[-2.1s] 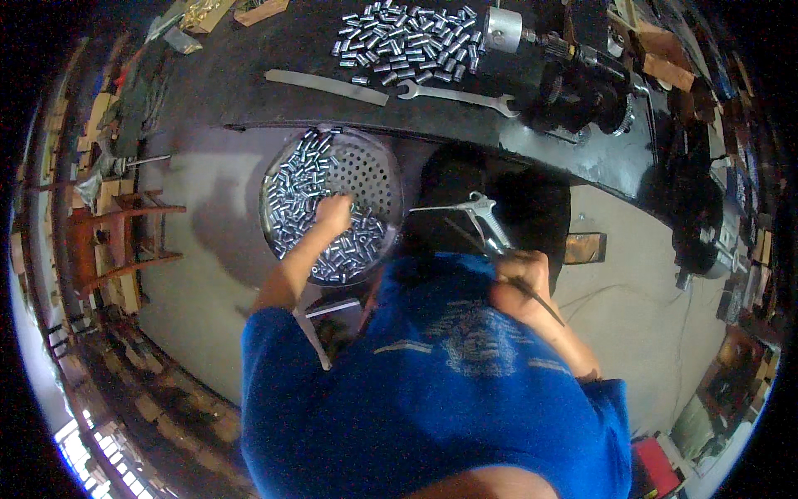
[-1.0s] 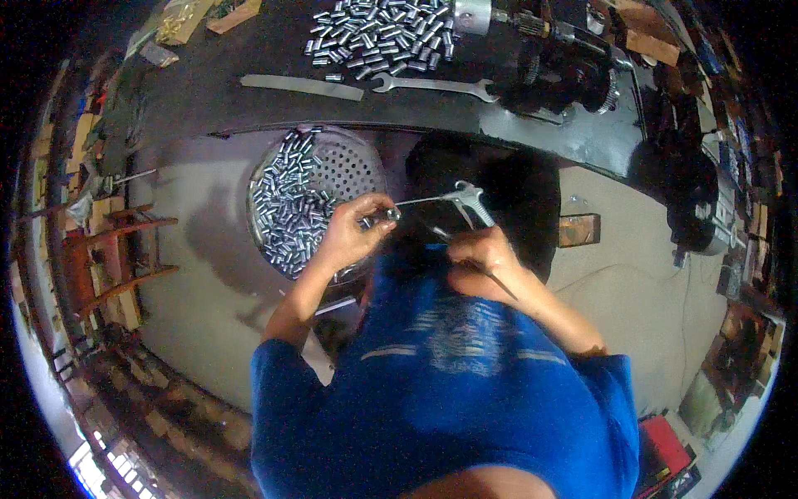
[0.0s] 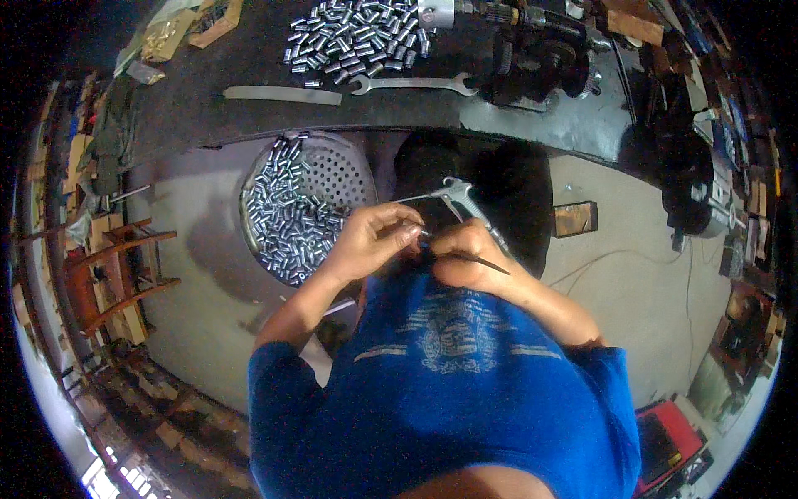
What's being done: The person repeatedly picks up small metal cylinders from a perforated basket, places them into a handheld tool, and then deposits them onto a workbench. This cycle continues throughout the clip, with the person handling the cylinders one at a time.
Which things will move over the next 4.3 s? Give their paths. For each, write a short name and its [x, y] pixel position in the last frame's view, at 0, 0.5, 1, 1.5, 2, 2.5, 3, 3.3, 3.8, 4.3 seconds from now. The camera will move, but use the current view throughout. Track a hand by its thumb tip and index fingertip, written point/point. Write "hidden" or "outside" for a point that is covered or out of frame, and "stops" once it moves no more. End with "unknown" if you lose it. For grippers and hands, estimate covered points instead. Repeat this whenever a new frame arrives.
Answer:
long thin metal file: [459, 254] [487, 265] [461, 236] [490, 218] [504, 235] [503, 247] [501, 251] [493, 249] [466, 255] [454, 262]
small silver metal cylinder: [415, 233] [390, 201] [421, 203] [413, 183] [312, 15] hidden hidden hidden hidden hidden
small silver metal cylinder: hidden hidden hidden hidden hidden hidden hidden hidden [395, 219] [410, 227]
left hand: [417, 230]/[419, 227] [390, 208]/[391, 193] [411, 221]/[423, 200] [405, 188]/[410, 171] [321, 24]/[313, 16] [283, 167]/[280, 156] [325, 197]/[317, 196] [330, 198]/[322, 192] [381, 211]/[397, 213] [400, 215]/[410, 225]
right hand: [440, 271]/[452, 264] [478, 292]/[509, 282] [440, 248]/[458, 245] [479, 232]/[499, 231] [488, 247]/[505, 247] [490, 253]/[509, 252] [489, 259]/[506, 258] [485, 258]/[500, 257] [453, 273]/[469, 265] [442, 277]/[452, 265]

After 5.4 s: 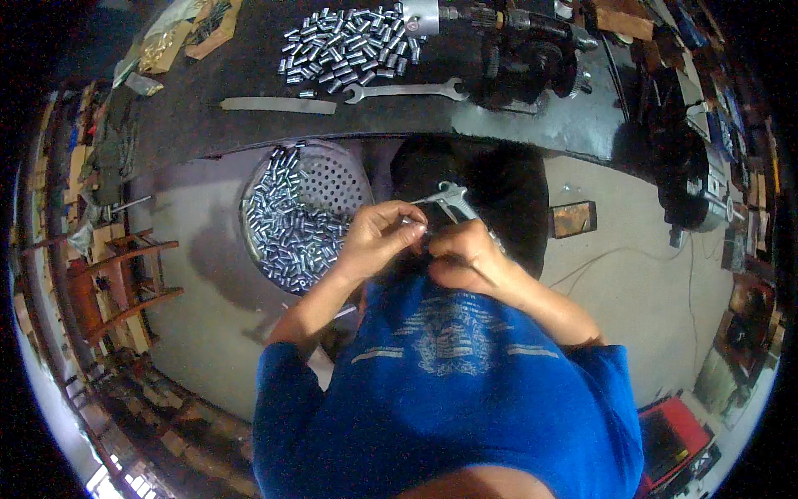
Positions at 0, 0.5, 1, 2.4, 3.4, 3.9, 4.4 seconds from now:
long thin metal file: [451, 256] [482, 263] [468, 229] [488, 257] [460, 256] [449, 255] [443, 257]
small silver metal cylinder: [416, 226] [384, 207] [395, 195] hidden hidden hidden hidden
small silver metal cylinder: hidden hidden hidden hidden [389, 219] [412, 234] [423, 227]
left hand: [419, 232]/[420, 220] [384, 211]/[384, 197] [392, 197]/[393, 181] [320, 214]/[315, 209] [389, 230]/[391, 210] [405, 241]/[414, 226] [420, 225]/[425, 220]
right hand: [436, 269]/[445, 262] [474, 289]/[500, 277] [447, 240]/[468, 236] [477, 264]/[494, 263] [443, 268]/[460, 263] [436, 272]/[447, 264] [436, 266]/[448, 259]

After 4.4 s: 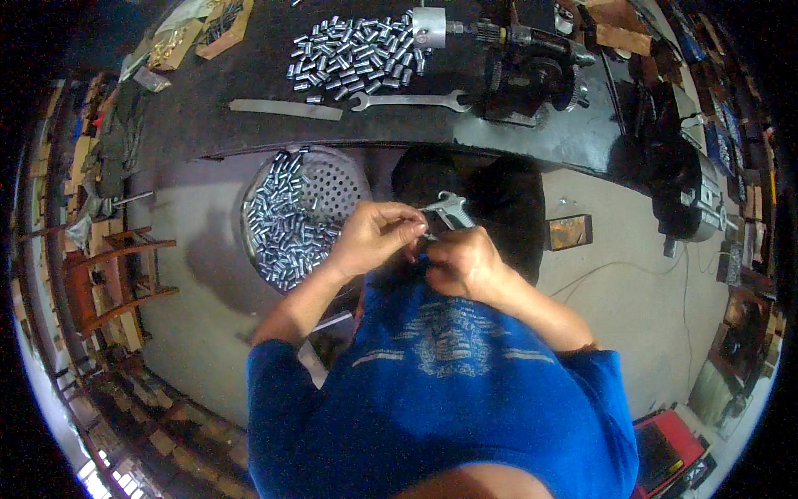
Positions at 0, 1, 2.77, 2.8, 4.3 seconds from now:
long thin metal file: [441, 263] [461, 253] [513, 241] [512, 241] [450, 267]
small silver metal cylinder: [423, 233] [400, 214] hidden hidden hidden
left hand: [419, 231]/[424, 227] [395, 217]/[400, 205] [247, 134]/[242, 120] [247, 147]/[241, 133] [402, 244]/[407, 230]
right hand: [434, 272]/[446, 265] [439, 266]/[461, 259] [503, 247]/[516, 255] [503, 247]/[515, 257] [433, 282]/[446, 270]

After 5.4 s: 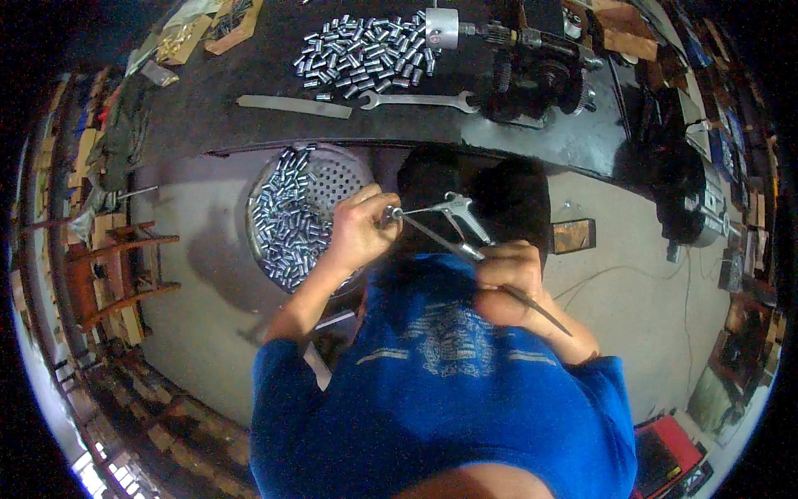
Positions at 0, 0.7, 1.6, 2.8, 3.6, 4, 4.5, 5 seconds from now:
long thin metal file: [487, 272] [518, 243] [530, 259] [506, 270] [467, 259] [435, 237] [457, 243] [478, 249]
small silver metal cylinder: [394, 213] [340, 159] [292, 77] hidden hidden hidden hidden hidden
small silver metal cylinder: hidden hidden hidden hidden [396, 219] [411, 225] [426, 231] [421, 215]
left hand: [394, 218]/[396, 205] [349, 163]/[344, 152] [289, 87]/[292, 81] [323, 175]/[317, 174] [382, 202]/[401, 217] [397, 205]/[411, 224] [420, 229]/[426, 224] [423, 224]/[426, 211]
right hand: [480, 296]/[506, 286] [506, 262]/[527, 259] [508, 266]/[524, 266] [488, 277]/[506, 278] [446, 271]/[463, 264] [445, 274]/[460, 266] [442, 275]/[454, 267] [457, 267]/[473, 264]

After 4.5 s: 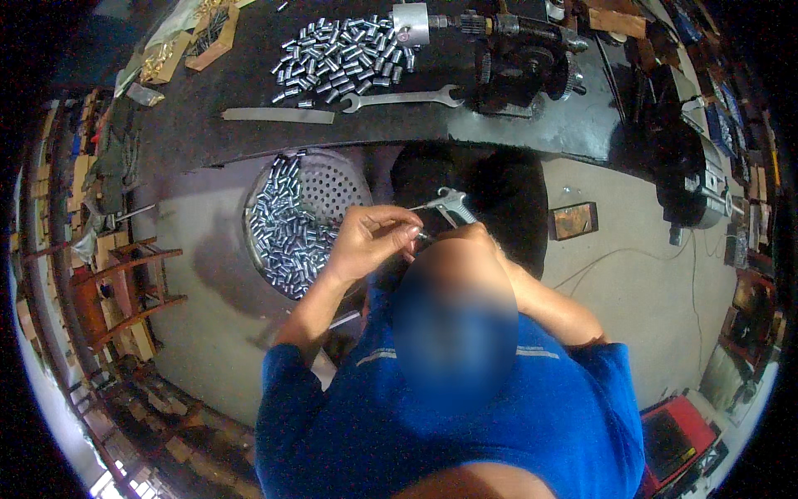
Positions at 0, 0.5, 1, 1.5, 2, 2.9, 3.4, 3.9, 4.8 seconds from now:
long thin metal file: [449, 242] [472, 247] [488, 270] [503, 254] [496, 261] [484, 235] [491, 231] [476, 240] [467, 244]
small silver metal cylinder: [416, 232] [411, 216] [393, 209] [350, 187] [332, 105] hidden hidden hidden hidden
left hand: [411, 231]/[417, 225] [414, 225]/[416, 212] [390, 213]/[393, 200] [357, 189]/[352, 180] [339, 109]/[328, 101] [451, 207]/[451, 208] [430, 222]/[425, 217] [437, 208]/[444, 205] [402, 198]/[413, 203]
right hand: [436, 276]/[448, 267] [451, 267]/[467, 263] [476, 293]/[504, 282] [483, 269]/[506, 260] [475, 269]/[493, 266] [466, 243]/[482, 243] [465, 253]/[481, 258] [463, 254]/[473, 250] [454, 260]/[466, 255]

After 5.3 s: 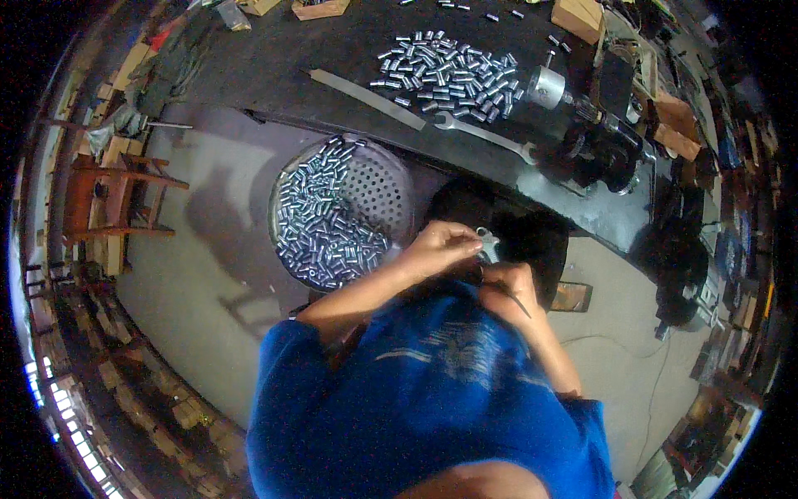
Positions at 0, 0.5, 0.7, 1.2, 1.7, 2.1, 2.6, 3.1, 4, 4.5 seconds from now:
long thin metal file: [499, 286] [493, 287] [505, 284] [502, 290] [503, 293] [486, 288] [483, 292] [478, 289] [485, 277] [522, 280]
small silver metal cylinder: hidden hidden hidden hidden [358, 207] [423, 232] [447, 254] [459, 252] [451, 239] [436, 202]
left hand: [480, 248]/[482, 249] [441, 234]/[444, 235] [359, 218]/[364, 210] [364, 218]/[356, 217] [363, 213]/[362, 204] [418, 232]/[426, 223] [444, 239]/[449, 254] [460, 261]/[465, 252] [446, 249]/[453, 237] [436, 204]/[440, 195]
right hand: [484, 291]/[494, 290] [489, 296]/[499, 295] [495, 294]/[509, 294] [493, 298]/[504, 298] [490, 301]/[494, 299] [470, 300]/[484, 297] [467, 301]/[481, 297] [467, 297]/[479, 294] [465, 280]/[483, 283] [507, 300]/[532, 296]

